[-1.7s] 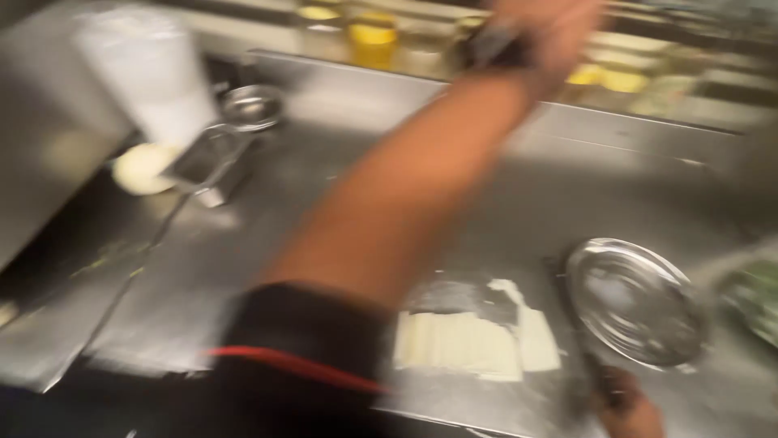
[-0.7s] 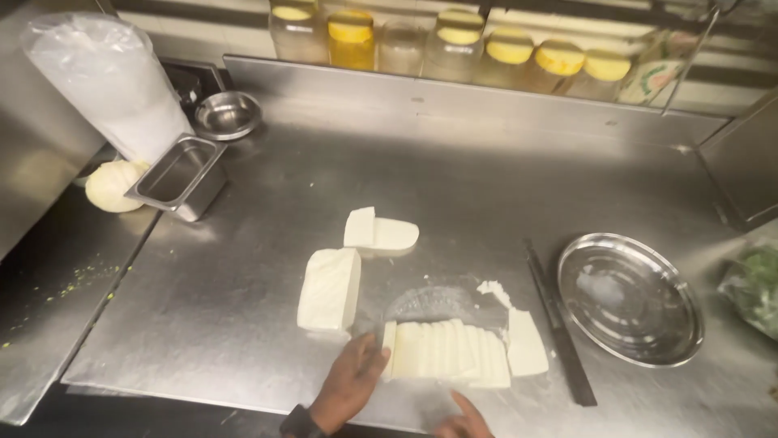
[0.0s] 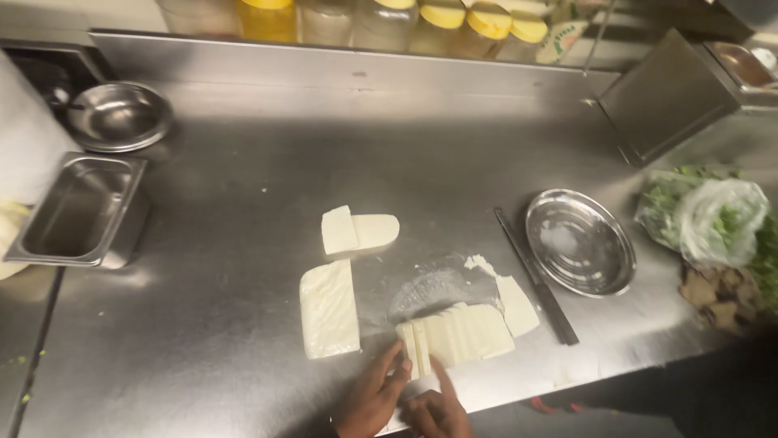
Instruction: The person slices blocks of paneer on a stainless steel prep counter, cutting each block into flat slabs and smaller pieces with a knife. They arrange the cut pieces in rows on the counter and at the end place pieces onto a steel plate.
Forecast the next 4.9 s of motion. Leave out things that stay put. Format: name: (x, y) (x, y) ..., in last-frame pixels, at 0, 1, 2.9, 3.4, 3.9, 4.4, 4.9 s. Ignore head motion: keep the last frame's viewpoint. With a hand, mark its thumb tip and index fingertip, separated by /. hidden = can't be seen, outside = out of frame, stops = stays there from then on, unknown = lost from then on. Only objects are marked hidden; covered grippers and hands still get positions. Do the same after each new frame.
stack of paneer slices: (416, 348) (376, 308) (239, 184) (248, 188) stops
stack of paneer slices: hidden hidden hidden (443, 339) (453, 339) (450, 339) (408, 305)
left hand: (406, 367)/(399, 345) (287, 319)/(304, 300) (225, 174)/(201, 160) (422, 418)/(410, 340) (463, 369)/(443, 299) (464, 384)/(436, 314) (353, 305)/(334, 279)
right hand: (413, 405)/(434, 359) (395, 312)/(391, 292) unknown

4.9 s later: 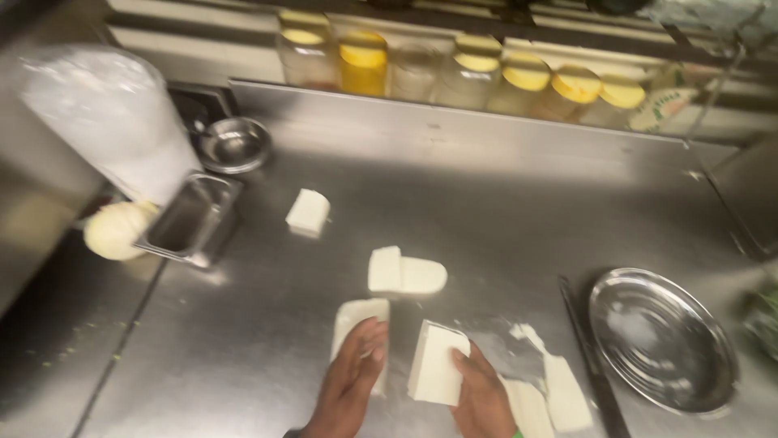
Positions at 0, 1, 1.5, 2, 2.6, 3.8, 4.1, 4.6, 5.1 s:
stack of paneer slices: (308, 212) (327, 210) stops
stack of paneer slices: (439, 364) (366, 226) (356, 209) stops
stack of paneer slices: hidden hidden hidden (493, 395) (484, 420) (421, 343) (387, 235) (391, 210) (391, 209)
left hand: (380, 352)/(371, 320) (328, 238)/(318, 183) (325, 234)/(298, 199) outside/(491, 382) (467, 425)/(482, 399) (328, 280)/(329, 259) (301, 265)/(298, 249) (308, 273)/(307, 258) (305, 269)/(303, 254)
right hand: (456, 352)/(443, 331) (369, 236)/(383, 212) (375, 238)/(397, 206) outside outside/(519, 406) (433, 348)/(435, 332) (402, 238)/(405, 238) (403, 209)/(415, 214) (484, 309)/(494, 303)

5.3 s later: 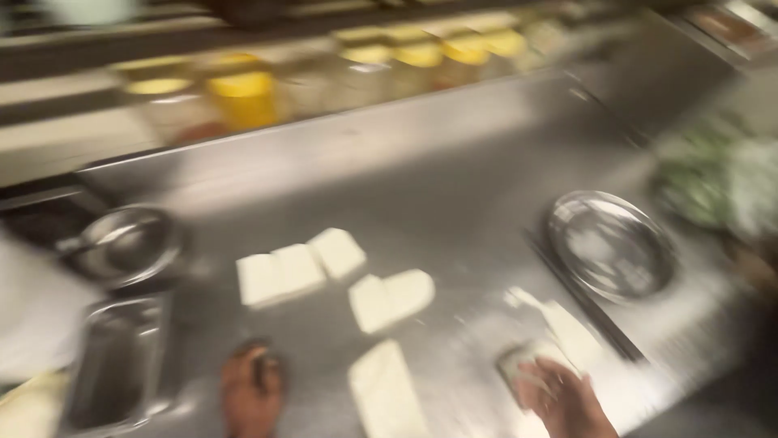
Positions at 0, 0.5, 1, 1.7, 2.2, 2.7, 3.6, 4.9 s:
stack of paneer slices: hidden (525, 377) (544, 378) (518, 425) (451, 386) (396, 249) (387, 229) (384, 227)
stack of paneer slices: hidden (537, 364) (537, 364) (527, 366) (517, 343) (507, 322) (433, 220) (441, 231)
left hand: (271, 365)/(261, 350) (480, 435)/(456, 366) (558, 407)/(536, 337) outside/(516, 411) (450, 405)/(443, 377) (400, 249)/(401, 233) (394, 215)/(385, 195) (428, 237)/(418, 230)
right hand: (578, 375)/(539, 364) (587, 406)/(588, 387) (611, 422)/(613, 401) (544, 385)/(566, 362) unknown

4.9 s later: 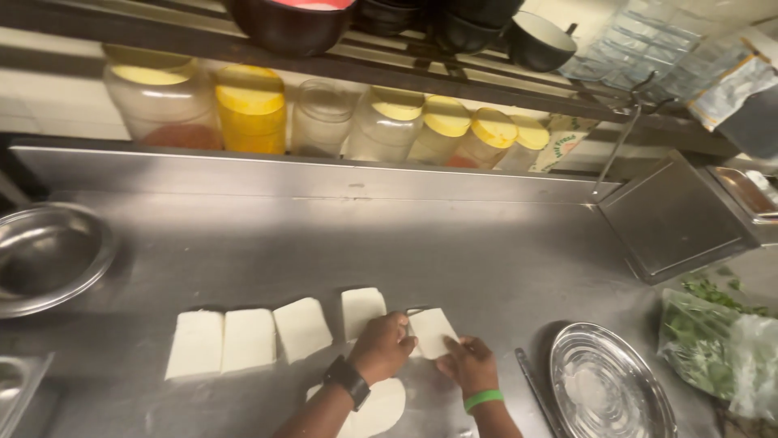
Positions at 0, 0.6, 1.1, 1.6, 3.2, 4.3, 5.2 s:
long kitchen knife: (539, 395) (539, 395) (539, 395) (539, 395) (539, 395) (539, 395) (530, 416)
small flat paneer slab: (330, 415) (330, 415) (330, 415) (330, 415) (330, 415) (344, 429) outside
stack of paneer slices: (433, 332) (436, 329) (435, 329) (436, 321) (421, 334) (413, 328) (413, 328)
left hand: (418, 342)/(407, 325) (419, 329)/(423, 306) (422, 322)/(421, 301) (413, 328)/(416, 300) outside/(219, 435) (347, 428)/(323, 395) outside
right hand: (443, 346)/(449, 336) (442, 350)/(451, 346) (454, 348)/(449, 345) (441, 343)/(450, 321) (419, 361)/(412, 301) outside outside

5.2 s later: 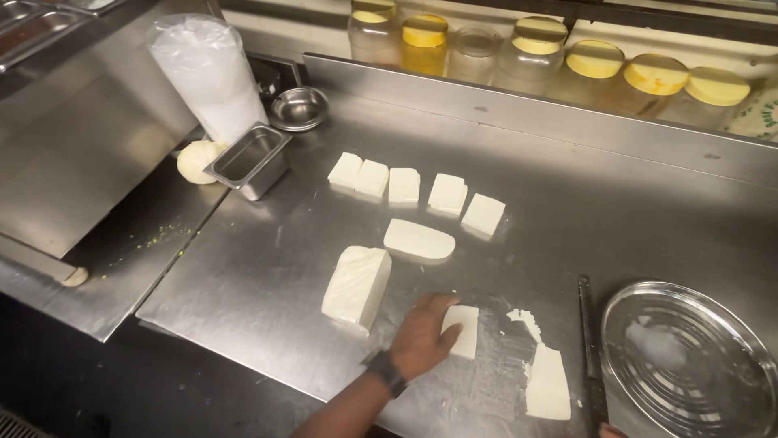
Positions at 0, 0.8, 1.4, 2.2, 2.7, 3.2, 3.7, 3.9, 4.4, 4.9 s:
long kitchen knife: (591, 359) (591, 391) hidden hidden hidden (423, 369) (438, 389) (410, 386) (396, 382) (382, 378)
large paneer block: (356, 288) (356, 288) (356, 288) (344, 277) (338, 286) (355, 318) (369, 318) (361, 325) (359, 326) (365, 324)
small flat paneer slab: (461, 331) (460, 327) (453, 316) stops
left hand: (452, 330)/(450, 301) (465, 339)/(467, 292) (324, 275)/(311, 252) (340, 280)/(334, 225) (340, 288)/(330, 232) (345, 300)/(351, 272) (355, 277)/(360, 267) (362, 276)/(372, 268) (371, 280)/(378, 278) (374, 282)/(381, 278)
right hand: (568, 420)/(575, 405) outside unknown

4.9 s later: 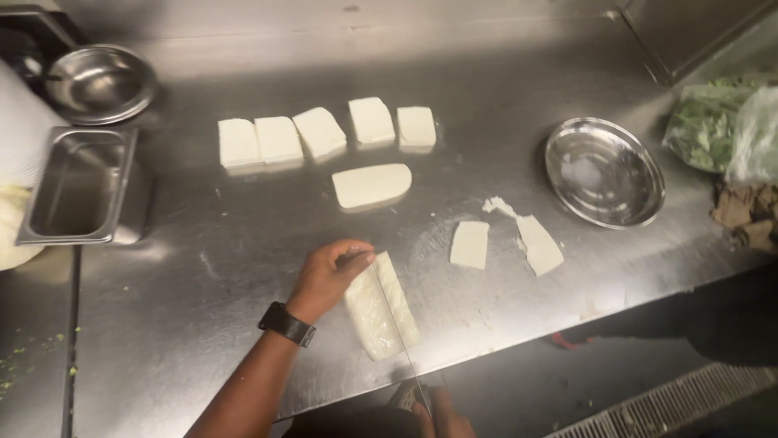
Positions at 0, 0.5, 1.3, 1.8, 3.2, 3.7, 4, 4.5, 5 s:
long kitchen knife: (400, 338) (402, 331) (406, 332) (407, 334) (407, 340) (407, 336) (411, 340) (408, 348) (410, 361)

